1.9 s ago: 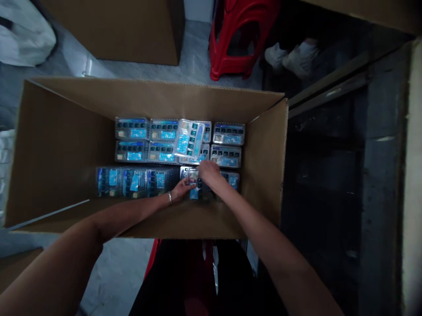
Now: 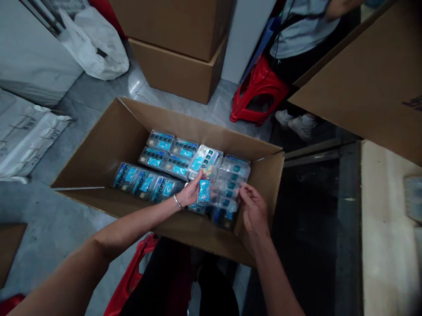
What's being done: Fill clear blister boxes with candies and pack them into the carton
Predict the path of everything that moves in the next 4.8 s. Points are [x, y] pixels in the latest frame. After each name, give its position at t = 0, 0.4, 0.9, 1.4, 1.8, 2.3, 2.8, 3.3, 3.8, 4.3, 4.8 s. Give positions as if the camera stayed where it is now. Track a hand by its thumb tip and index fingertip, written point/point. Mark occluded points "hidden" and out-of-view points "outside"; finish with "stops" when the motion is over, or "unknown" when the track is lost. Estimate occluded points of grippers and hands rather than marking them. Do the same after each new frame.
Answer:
clear blister box with blue packet: [207, 190] [193, 190] [192, 195] [206, 195] [219, 202] [224, 206] [225, 208] [224, 211] [222, 211] stops
clear insert tray with dark candies: [228, 189] [238, 167] [232, 172] stops
left hand: [202, 171]/[213, 176] [186, 176]/[193, 175] [188, 180]/[193, 178] [197, 174]/[210, 179] [211, 180]/[223, 185] [217, 184]/[229, 190] [220, 185]/[230, 190] [218, 188]/[230, 195] [219, 188]/[230, 191] [218, 190]/[229, 193] [217, 191]/[229, 198]
right hand: [242, 189]/[242, 184] [249, 168]/[250, 166] [230, 174]/[224, 173] [214, 180]/[214, 175] [220, 187]/[223, 182] [233, 187]/[230, 185] [228, 196]/[226, 191] [233, 198]/[229, 191] [225, 199]/[220, 189] [226, 195]/[224, 190] [228, 196]/[227, 192]

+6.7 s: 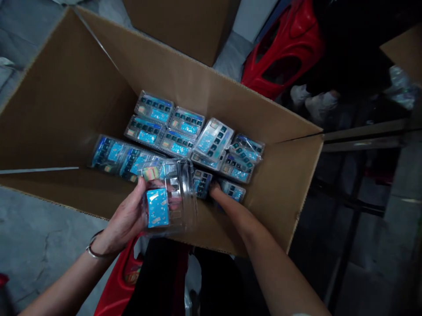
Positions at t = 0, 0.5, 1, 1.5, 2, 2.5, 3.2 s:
clear blister box with blue packet: [168, 197] [169, 197] [171, 190] [207, 197] [203, 193] [210, 181] [260, 187]
clear insert tray with dark candies: [244, 154] [244, 154] [244, 154] [244, 154] [246, 153] [247, 153] [277, 179]
blue candy tube: hidden hidden [221, 204] [225, 181] [218, 190] [227, 179] [283, 190]
left hand: [146, 177]/[161, 186] [147, 178]/[162, 184] [152, 174]/[166, 179] [196, 178]/[202, 179] [187, 174]/[195, 175] [194, 160]/[203, 165] [241, 156]/[259, 170]

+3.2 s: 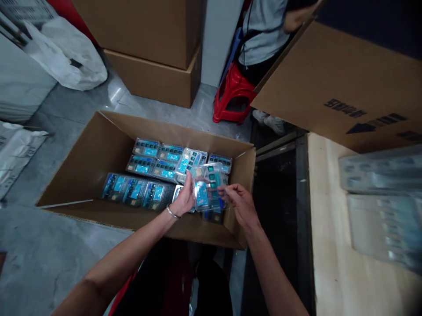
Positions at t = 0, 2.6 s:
clear blister box with blue packet: [206, 189] [186, 195]
clear insert tray with dark candies: [216, 182] [190, 195]
blue candy tube: [220, 188] [196, 196]
left hand: [191, 172]/[206, 179] [181, 187]/[181, 185]

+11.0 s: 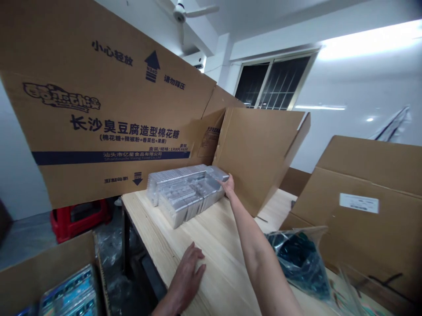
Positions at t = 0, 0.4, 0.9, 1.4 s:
stack of empty clear blister boxes: [220, 176] [220, 196] outside outside
left hand: [203, 265]/[205, 260] [204, 260]/[198, 243] outside/[218, 304] outside
right hand: [218, 178]/[227, 173] [231, 204]/[233, 199] outside outside

